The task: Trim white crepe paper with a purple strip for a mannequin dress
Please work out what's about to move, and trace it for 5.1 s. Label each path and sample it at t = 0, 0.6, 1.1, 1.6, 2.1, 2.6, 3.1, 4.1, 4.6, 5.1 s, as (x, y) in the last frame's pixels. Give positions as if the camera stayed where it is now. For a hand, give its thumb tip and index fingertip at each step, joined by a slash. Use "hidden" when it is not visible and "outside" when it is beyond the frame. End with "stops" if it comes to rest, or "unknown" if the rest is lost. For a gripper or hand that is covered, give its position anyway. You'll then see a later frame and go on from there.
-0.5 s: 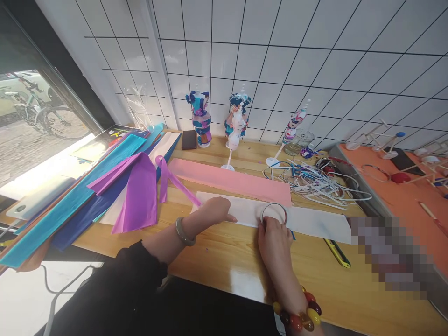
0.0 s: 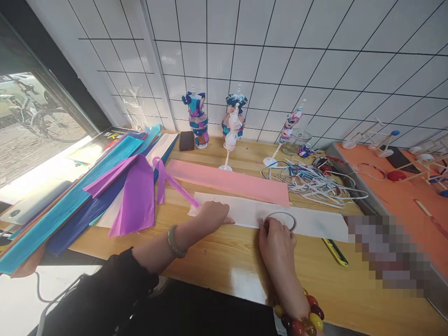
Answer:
white crepe paper strip: (266, 214) (264, 215) (258, 216) (257, 216) (257, 215) (257, 216) (256, 215) (257, 216) (256, 215) (249, 217)
thin roll of white tape: (280, 222) (282, 224) (275, 225) (278, 228) (292, 229) (306, 231) (310, 234) (309, 237) (310, 237) (297, 232)
left hand: (234, 223)/(222, 215) (248, 232)/(249, 231) (242, 233)/(240, 234) (243, 234)/(246, 232) (240, 234)/(246, 231) (239, 233)/(245, 231) (238, 233)/(246, 231) (238, 232)/(245, 231) (226, 229)/(228, 232) (215, 226)/(214, 231)
right hand: (264, 226)/(264, 225) (265, 228)/(266, 227) (260, 228)/(259, 230) (260, 226)/(262, 230) (272, 229)/(276, 231) (285, 231)/(289, 234) (289, 232)/(293, 236) (288, 232)/(290, 234) (288, 232)/(290, 235) (279, 234)/(281, 232)

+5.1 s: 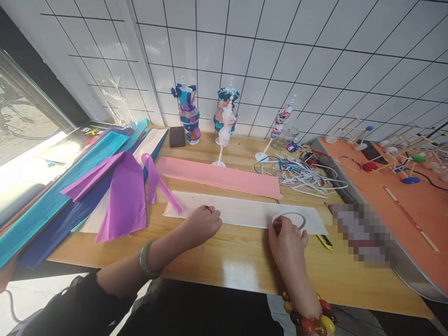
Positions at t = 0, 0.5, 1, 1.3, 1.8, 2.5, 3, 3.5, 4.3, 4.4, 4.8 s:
white crepe paper strip: (244, 212) (229, 213) (228, 211) stops
thin roll of white tape: (289, 222) (271, 227) (272, 225) (277, 228) (295, 229) (303, 229) (305, 230) (307, 231) (308, 231) (309, 231) (311, 233)
left hand: (211, 222)/(211, 227) (214, 229)/(210, 225) (249, 226)/(245, 224) (252, 229)/(246, 223) stops
right hand: (273, 226)/(274, 224) (256, 229)/(256, 231) (258, 230)/(257, 230) (260, 230)/(263, 231) (277, 231)/(281, 233) (285, 232)/(288, 233) (287, 233)/(290, 233) (288, 234)/(291, 234) stops

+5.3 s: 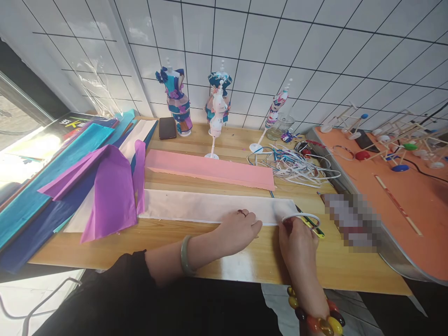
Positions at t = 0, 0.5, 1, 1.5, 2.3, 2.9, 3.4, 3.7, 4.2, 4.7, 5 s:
thin roll of white tape: (301, 221) (300, 222) (300, 221) (303, 223) (327, 231) (322, 231) (321, 232) (324, 235) (326, 241) stops
left hand: (255, 236)/(254, 227) (256, 240)/(254, 228) (273, 242)/(269, 228) (268, 238)/(268, 229) (268, 238)/(265, 229) (263, 239)/(257, 232) (272, 246)/(269, 235) (272, 247)/(270, 235) (272, 247)/(269, 234) (277, 251)/(273, 235) (284, 256)/(281, 233)
right hand: (283, 225)/(284, 224) (282, 225)/(283, 224) (282, 225)/(282, 224) (283, 228)/(284, 224) (304, 227)/(307, 228) (300, 227)/(305, 231) (299, 229)/(303, 232) (300, 232)/(305, 235) (301, 235)/(303, 237) stops

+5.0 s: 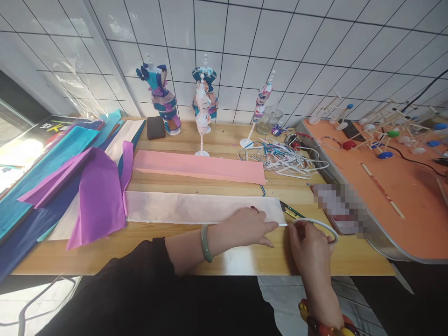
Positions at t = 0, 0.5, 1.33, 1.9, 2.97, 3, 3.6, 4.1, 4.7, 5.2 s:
white crepe paper strip: (205, 209) (205, 209) (205, 209) (205, 209) (207, 209) (207, 209) (218, 212) (210, 219) (214, 207) (225, 204)
thin roll of white tape: (316, 231) (313, 229) (303, 220) (301, 218) (310, 215) (310, 215) (329, 198) (302, 195) (304, 179) (306, 188)
left hand: (274, 248)/(271, 226) (274, 250)/(271, 226) (274, 249)/(270, 226) (275, 249)/(271, 226) (269, 246)/(263, 227) (269, 246)/(264, 227) (263, 252)/(259, 230) (258, 247)/(255, 233) (243, 206)/(245, 205) (238, 211)/(241, 208)
right hand: (291, 227)/(294, 228) (292, 226)/(295, 227) (291, 225)/(296, 224) (290, 223)/(294, 224) (298, 225)/(299, 223) (298, 225)/(300, 223) (315, 209)/(317, 205) (307, 202)/(311, 197) (311, 183)/(316, 177) (313, 193)/(317, 188)

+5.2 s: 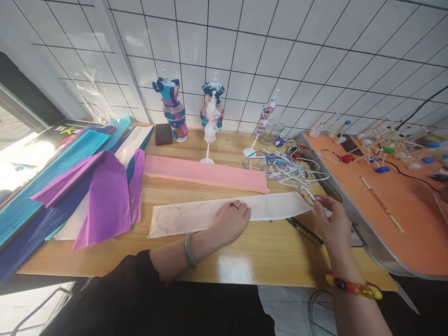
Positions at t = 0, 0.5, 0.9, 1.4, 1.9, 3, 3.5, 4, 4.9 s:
white crepe paper strip: (228, 211) (226, 212) (224, 211) (227, 209) (228, 211) (220, 207) (211, 206) (213, 204) (200, 201)
thin roll of white tape: (308, 198) (299, 202) (299, 202) (306, 204) (302, 206) stops
left hand: (242, 218)/(245, 215) (236, 219)/(240, 213) (217, 219)/(223, 212) (210, 221)/(216, 211) (203, 228)/(207, 209) (153, 192)/(156, 184) (157, 197)/(158, 190) (154, 194)/(158, 190) (154, 196)/(160, 199)
right hand: (315, 203)/(319, 199) (312, 232)/(316, 227) (301, 214)/(300, 210) (299, 208)/(299, 211) (241, 218)/(240, 213) (175, 222)/(172, 214) (154, 214)/(157, 219) (146, 209)/(155, 213) (153, 192)/(156, 201)

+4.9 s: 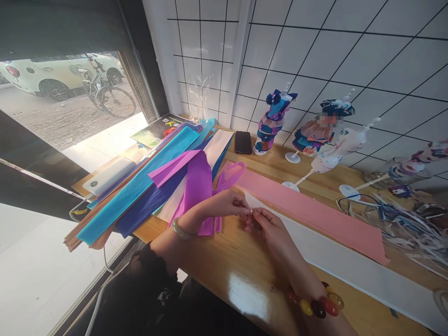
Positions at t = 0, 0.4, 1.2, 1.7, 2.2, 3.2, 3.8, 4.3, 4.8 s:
left hand: (253, 215)/(250, 216) (252, 214)/(249, 217) (248, 212)/(244, 219) (248, 212)/(244, 220) (247, 212)/(241, 219) (246, 212)/(244, 219) stops

